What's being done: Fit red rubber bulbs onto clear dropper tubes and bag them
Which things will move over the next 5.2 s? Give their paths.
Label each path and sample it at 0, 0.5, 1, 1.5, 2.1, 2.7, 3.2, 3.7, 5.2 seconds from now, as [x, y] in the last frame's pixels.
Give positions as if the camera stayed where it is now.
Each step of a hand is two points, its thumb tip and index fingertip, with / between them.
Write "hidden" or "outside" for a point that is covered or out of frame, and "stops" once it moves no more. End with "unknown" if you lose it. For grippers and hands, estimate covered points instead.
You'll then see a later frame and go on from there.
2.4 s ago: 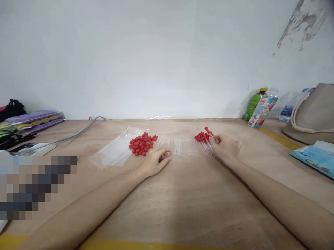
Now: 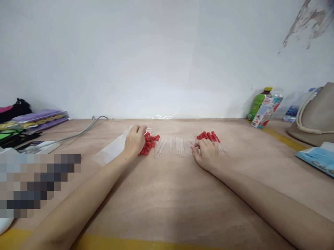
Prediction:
red rubber bulb: hidden [172, 154] [171, 152] [172, 155] [175, 161] [174, 163] [172, 159] [174, 159] [224, 139]
clear dropper tube: [192, 144] [187, 145] [182, 153] [182, 156] [183, 160] [182, 163] [181, 161] [182, 160] [229, 149]
right hand: [193, 146]/[196, 148] [192, 149]/[188, 147] [187, 155]/[184, 155] [187, 157]/[184, 159] [188, 160]/[187, 163] [185, 161]/[187, 167] [183, 159]/[185, 167] [185, 161]/[184, 162] [196, 146]/[200, 149]

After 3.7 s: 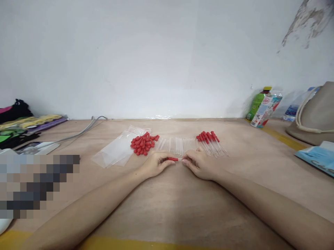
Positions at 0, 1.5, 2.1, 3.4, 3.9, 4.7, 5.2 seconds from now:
red rubber bulb: [173, 159] [224, 139] stops
clear dropper tube: [182, 160] [229, 148] stops
red rubber bulb: hidden hidden hidden [164, 148] [172, 154] [172, 152] [172, 151]
clear dropper tube: hidden hidden hidden [194, 141] [181, 153] stops
left hand: [175, 162]/[178, 159] [172, 158]/[172, 158] [153, 139]/[151, 140] [163, 145]/[165, 140] [175, 156]/[176, 155] [174, 154]/[175, 154] [172, 152]/[176, 154]
right hand: [184, 161]/[184, 162] [195, 146]/[199, 149] [200, 146]/[200, 147] [197, 144]/[194, 142] [187, 155]/[185, 155] stops

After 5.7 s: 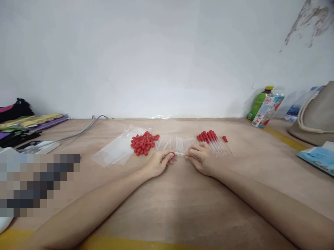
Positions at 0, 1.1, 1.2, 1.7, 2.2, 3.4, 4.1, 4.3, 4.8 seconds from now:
red rubber bulb: [173, 154] [175, 161] [174, 161] [173, 163] [174, 161] [199, 137] [196, 138] stops
clear dropper tube: [182, 155] [184, 159] [183, 160] [182, 162] [182, 161] [202, 143] hidden hidden hidden
left hand: [173, 153]/[176, 159] [177, 162]/[179, 164] [178, 163]/[179, 164] [178, 165]/[180, 164] [177, 163]/[181, 160] [173, 160]/[175, 159] [157, 138]/[155, 138] stops
right hand: [187, 155]/[187, 158] [190, 159]/[188, 161] [189, 159]/[187, 161] [184, 161]/[189, 169] [183, 160]/[185, 168] [203, 141]/[206, 147] [199, 144]/[201, 150] [197, 144]/[199, 146] [194, 145]/[197, 148]

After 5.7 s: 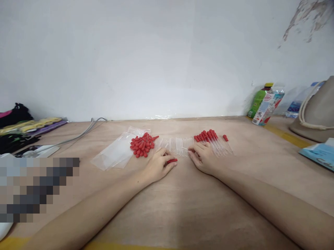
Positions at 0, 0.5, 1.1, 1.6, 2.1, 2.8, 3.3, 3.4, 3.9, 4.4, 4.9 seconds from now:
red rubber bulb: [172, 160] [172, 155] [173, 161] [169, 158] [170, 163] [171, 162] [200, 133] [199, 135] stops
clear dropper tube: [185, 149] [182, 157] [182, 161] [181, 157] [182, 162] [181, 163] [206, 141] [204, 142] hidden hidden hidden
left hand: [176, 162]/[177, 159] [172, 157]/[173, 156] [175, 162]/[178, 163] [175, 161]/[175, 158] [177, 166]/[178, 163] [175, 164]/[176, 156] [172, 163]/[175, 154] [173, 163]/[175, 155] [173, 163]/[175, 157] [156, 149]/[155, 145] [149, 140]/[147, 141]
right hand: [191, 152]/[189, 152] [186, 160]/[185, 160] [185, 161]/[183, 163] [186, 159]/[185, 160] [186, 161]/[185, 165] [185, 162]/[188, 167] [206, 139]/[210, 146] [204, 140]/[208, 148] [200, 140]/[205, 148] [199, 145]/[201, 152] [196, 144]/[197, 146]

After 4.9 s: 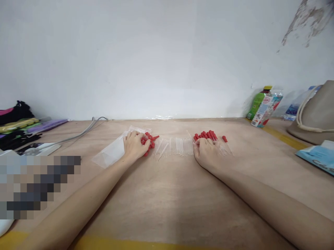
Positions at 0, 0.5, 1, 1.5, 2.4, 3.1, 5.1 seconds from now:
red rubber bulb: hidden hidden hidden [169, 152] [170, 158] [171, 161] [218, 139]
clear dropper tube: [192, 138] [183, 145] [184, 144] [181, 150] [180, 158] [180, 161] hidden
left hand: [149, 140]/[147, 140] [159, 137]/[155, 137] unknown
right hand: [195, 144]/[197, 146] [191, 149]/[186, 148] [190, 149]/[184, 146] [186, 153]/[182, 152] [185, 160]/[183, 160] [181, 160]/[184, 165] [219, 138]/[223, 144]

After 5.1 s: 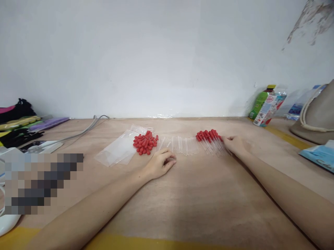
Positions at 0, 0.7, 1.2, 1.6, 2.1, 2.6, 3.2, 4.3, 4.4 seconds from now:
red rubber bulb: hidden hidden hidden hidden [163, 129] [168, 145] [171, 150] [172, 157] [172, 159]
clear dropper tube: hidden hidden [195, 139] [181, 154] [177, 159] [183, 152] [181, 151] [182, 157] [182, 158]
left hand: [175, 162]/[177, 160] [168, 151]/[163, 148] [164, 146]/[160, 147] [159, 136]/[155, 137] [164, 131]/[161, 130] [168, 148]/[171, 144] [173, 152]/[174, 150] [176, 159]/[177, 159] [177, 160]/[178, 159]
right hand: [222, 137]/[225, 143] [199, 145]/[201, 150] [199, 143]/[201, 149] [189, 154]/[189, 155] [182, 159]/[185, 159] [189, 153]/[189, 155] [189, 152]/[183, 151] [187, 157]/[186, 160] [186, 157]/[185, 161]

